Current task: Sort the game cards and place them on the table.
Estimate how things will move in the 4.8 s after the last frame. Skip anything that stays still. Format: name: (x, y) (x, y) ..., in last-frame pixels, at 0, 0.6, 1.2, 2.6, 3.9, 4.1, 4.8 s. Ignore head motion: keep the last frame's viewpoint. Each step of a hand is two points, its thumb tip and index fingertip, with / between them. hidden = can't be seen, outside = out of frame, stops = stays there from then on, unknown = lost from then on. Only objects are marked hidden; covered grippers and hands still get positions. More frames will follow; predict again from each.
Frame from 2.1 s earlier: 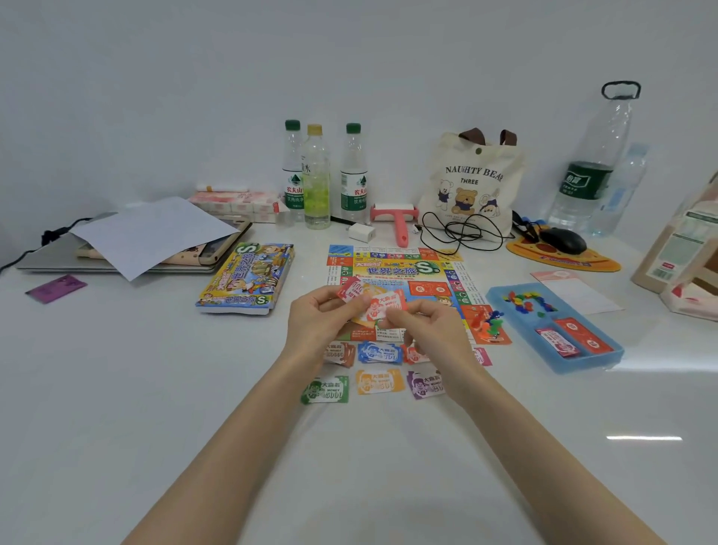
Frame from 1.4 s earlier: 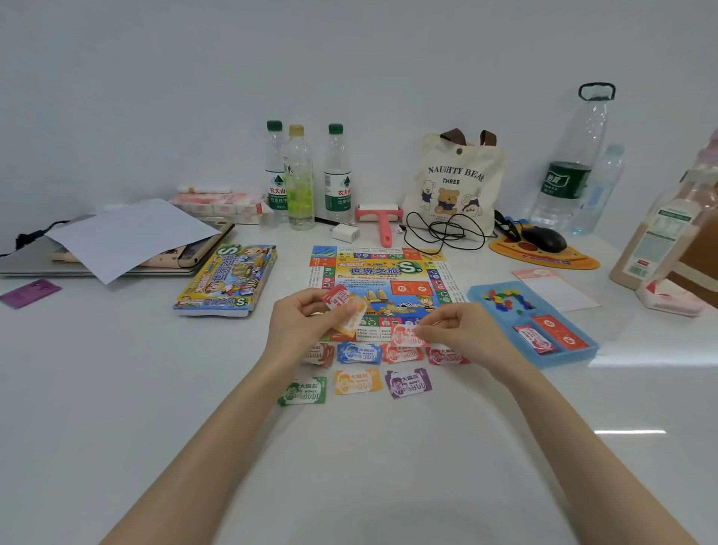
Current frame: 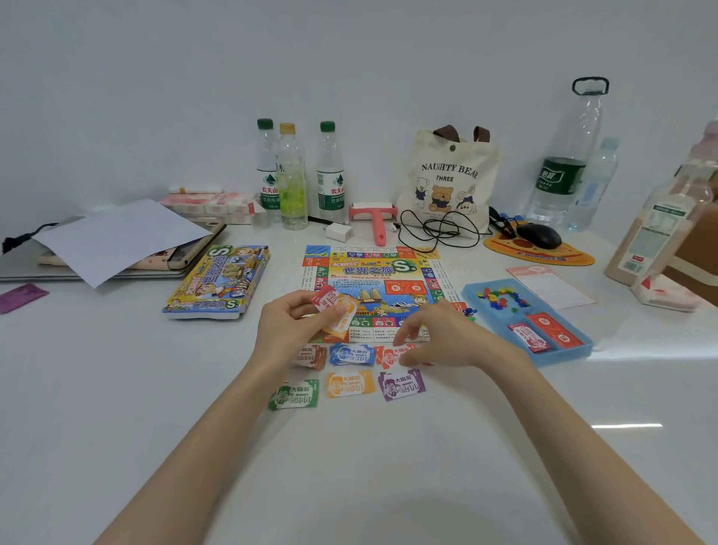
orange game money card: (341, 316) (335, 311) (333, 310) (329, 310) (364, 324) (361, 322) (353, 367)
blue game money card: hidden hidden hidden hidden (346, 334) (344, 330) (324, 300)
left hand: (343, 309)/(334, 298) (338, 303)/(327, 294) (336, 301)/(325, 293) (332, 300)/(322, 292) (352, 317)/(345, 309) (347, 314)/(343, 303) (315, 290)/(310, 287)
right hand: (394, 358)/(389, 341) (356, 360)/(359, 336) (339, 363)/(349, 337) (356, 321)/(348, 313) (363, 304)/(369, 302) (361, 298)/(360, 295) (361, 356)/(359, 356)

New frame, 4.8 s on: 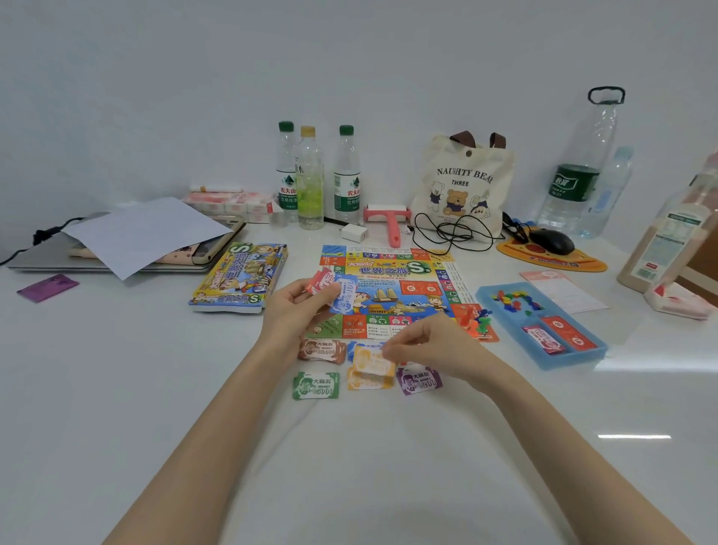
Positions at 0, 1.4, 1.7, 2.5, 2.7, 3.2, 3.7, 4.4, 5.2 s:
orange game money card: (374, 362) (370, 390) stops
blue game money card: (346, 297) (356, 305) (371, 319) (378, 305) (376, 306) (373, 313) (378, 333) (365, 352) (370, 352)
pink game money card: hidden hidden hidden (349, 308) (348, 306) (347, 304) (336, 301) (349, 308) (385, 321)
red game money card: hidden hidden hidden hidden hidden hidden (319, 293) (328, 298) (360, 314)
left hand: (338, 287)/(333, 284) (353, 295)/(344, 290) (371, 309)/(365, 299) (362, 315)/(359, 306) (363, 313)/(360, 305) (361, 310)/(356, 301) (341, 300)/(335, 295) (353, 306)/(345, 297) (377, 324)/(371, 311)
right hand: (382, 351)/(379, 351) (380, 330)/(375, 330) (383, 299)/(383, 295) (392, 306)/(399, 295) (387, 307)/(395, 298) (383, 309)/(384, 297) (385, 328)/(384, 325) (370, 335)/(369, 328) (399, 309)/(397, 311)

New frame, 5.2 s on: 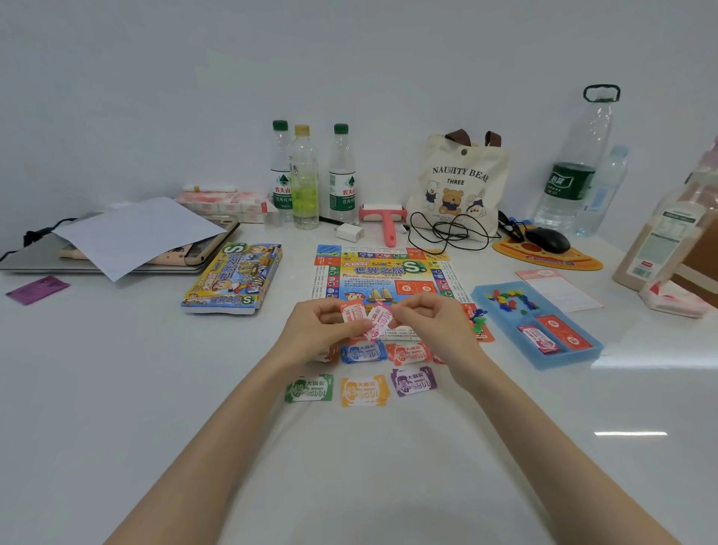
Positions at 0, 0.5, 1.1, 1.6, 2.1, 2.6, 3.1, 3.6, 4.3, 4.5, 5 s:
pink game money card: (378, 321) (412, 333) (454, 353) stops
red game money card: (353, 315) (372, 325) (396, 314) (415, 309) (423, 312) (417, 298) (407, 352) stops
left hand: (371, 325)/(365, 312) (386, 327)/(376, 319) (400, 309)/(393, 306) (405, 314)/(404, 315) (426, 309)/(422, 310) (428, 313)/(415, 309) (393, 355)/(387, 321) (384, 354)/(375, 328) (389, 350)/(382, 324) (414, 321)/(416, 313) (510, 327)/(512, 312)
right hand: (393, 309)/(391, 311) (414, 319)/(418, 319) (463, 341)/(468, 341) (446, 309)/(441, 303) (429, 298)/(424, 293) (428, 292)/(428, 291) (407, 336)/(407, 338) (406, 350)/(401, 335) (411, 342)/(408, 330) (450, 328)/(444, 323) (544, 343)/(526, 326)

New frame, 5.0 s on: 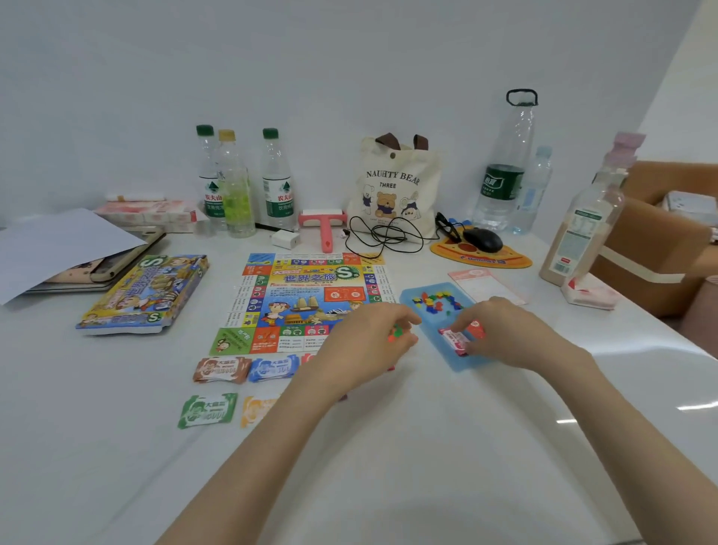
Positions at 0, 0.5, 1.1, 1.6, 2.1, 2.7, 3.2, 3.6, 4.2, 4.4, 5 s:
pink game money card: (457, 340) (461, 344) (468, 339) (429, 328) (378, 313) (267, 314) (280, 298) (277, 322) (279, 317) (283, 323) (355, 354)
left hand: (416, 332)/(421, 316) (428, 338)/(443, 318) (419, 341)/(447, 321) (419, 336)/(434, 319) (352, 291)/(360, 313) (272, 309)/(272, 313) (288, 304)/(288, 297) (291, 318)/(293, 312) (288, 318)/(285, 312) (291, 319)/(291, 315) (298, 320)/(300, 315)
right hand: (459, 344)/(444, 328) (458, 355)/(446, 334) (458, 349)/(445, 329) (462, 313)/(451, 314) (377, 318)/(380, 310) (281, 326)/(291, 290) (299, 312)/(306, 312) (299, 311)/(307, 297) (306, 316)/(308, 315) (311, 323)/(320, 321) (373, 347)/(373, 342)

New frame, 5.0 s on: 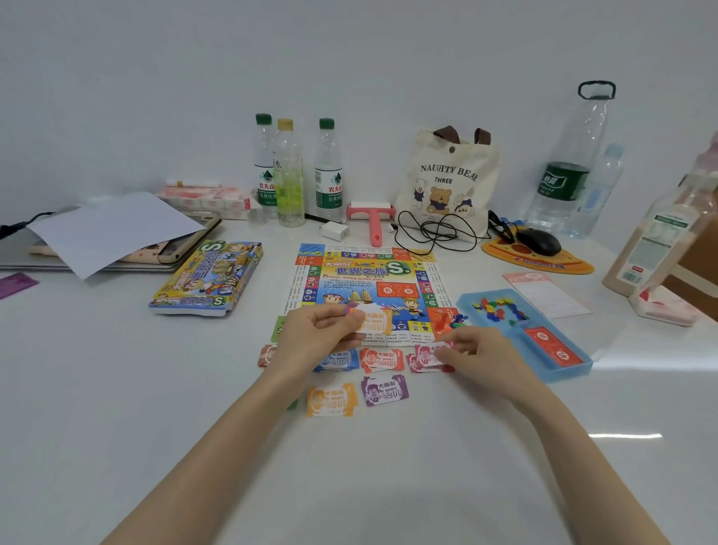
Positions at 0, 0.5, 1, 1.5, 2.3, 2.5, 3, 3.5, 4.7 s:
orange game money card: (372, 321) (370, 321) (374, 324) (384, 331) (330, 396) (329, 403) stops
pink game money card: hidden hidden hidden hidden (338, 309) (337, 309) (349, 318) (384, 322) (418, 367)
pink game money card: hidden hidden hidden hidden hidden hidden hidden (334, 305) (360, 324)
left hand: (363, 314)/(362, 309) (360, 314)/(358, 310) (366, 317)/(363, 312) (374, 321)/(371, 317) (335, 304)/(331, 301) (335, 304)/(330, 302) (346, 313)/(342, 304) (337, 304)/(333, 301) (363, 322)/(357, 315)
right hand: (433, 347)/(432, 342) (419, 356)/(417, 349) (411, 335)/(411, 336) (397, 322)/(396, 325) (333, 384)/(337, 388) (330, 388)/(340, 388) (358, 309)/(366, 306) (392, 314)/(394, 313) (378, 318)/(379, 318)

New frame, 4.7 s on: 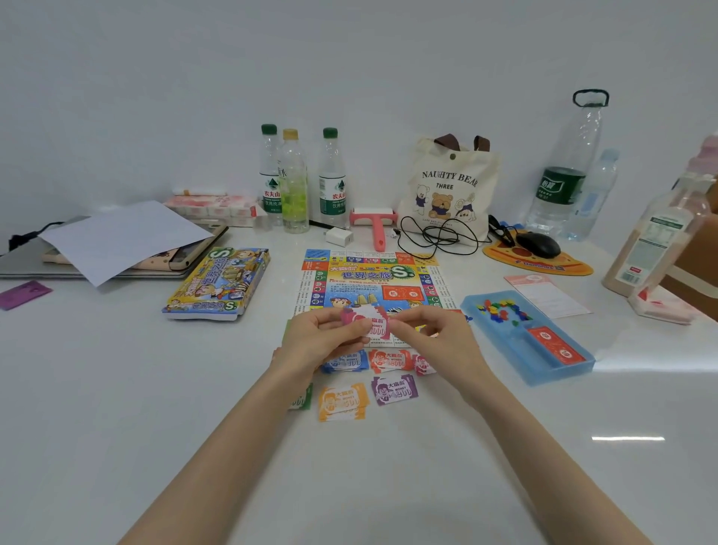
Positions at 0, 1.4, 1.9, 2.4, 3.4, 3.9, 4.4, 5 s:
pink game money card: (370, 325) (382, 337) (392, 340) (404, 338) (439, 354) (436, 362) stops
purple game money card: hidden (358, 321) (366, 324) (373, 326) (382, 326) stops
left hand: (373, 324)/(366, 317) (382, 331)/(369, 317) (388, 331)/(386, 327) (383, 325)/(385, 325) (368, 317)/(369, 316) stops
right hand: (388, 319)/(388, 319) (413, 332)/(412, 331) (405, 335)/(405, 334) (412, 328)/(413, 331) (441, 343)/(448, 344) (430, 353)/(433, 328) (419, 372)/(421, 348) (425, 375)/(414, 344)

